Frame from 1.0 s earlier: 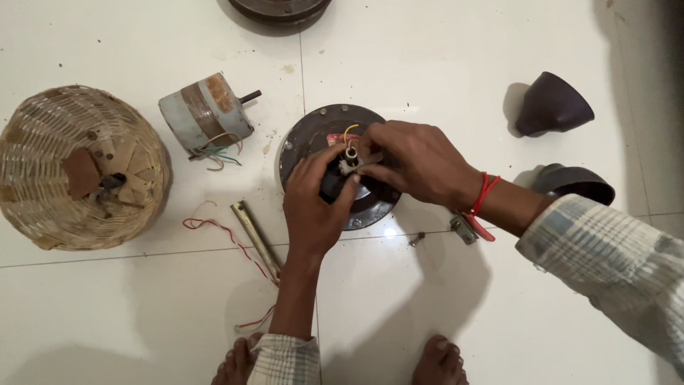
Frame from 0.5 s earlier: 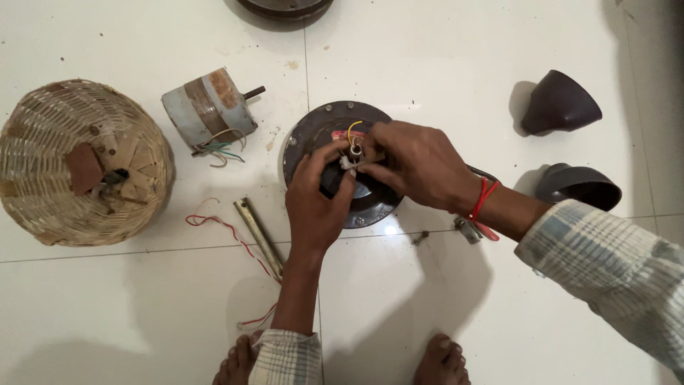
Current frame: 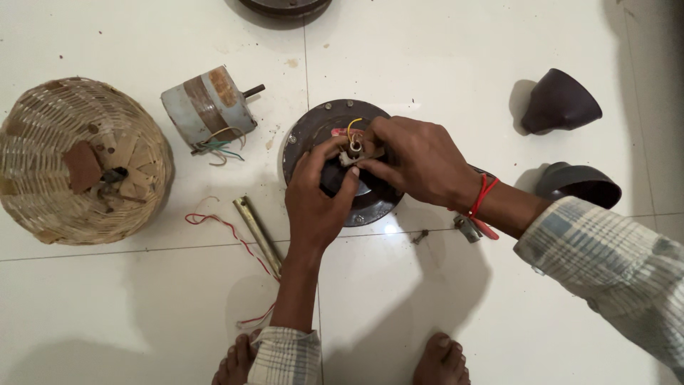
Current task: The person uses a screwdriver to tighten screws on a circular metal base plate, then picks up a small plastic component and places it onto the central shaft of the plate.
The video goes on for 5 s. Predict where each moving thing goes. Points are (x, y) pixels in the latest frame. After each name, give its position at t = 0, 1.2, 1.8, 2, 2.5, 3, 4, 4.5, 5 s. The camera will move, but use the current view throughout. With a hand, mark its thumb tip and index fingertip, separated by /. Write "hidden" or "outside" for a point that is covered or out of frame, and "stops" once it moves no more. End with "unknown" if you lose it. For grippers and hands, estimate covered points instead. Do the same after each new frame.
black-handled screwdriver: (481, 171) (481, 171) (481, 171) (454, 159) (457, 162) (465, 160) (430, 166) stops
left hand: (353, 170)/(344, 139) (353, 170)/(343, 141) (365, 162)/(341, 144) stops
right hand: (362, 168)/(379, 149) (440, 133)/(447, 124) (452, 202)/(450, 189) (467, 188)/(468, 170) (468, 174)/(476, 167) (481, 169)/(484, 160) (449, 178)/(450, 172) stops

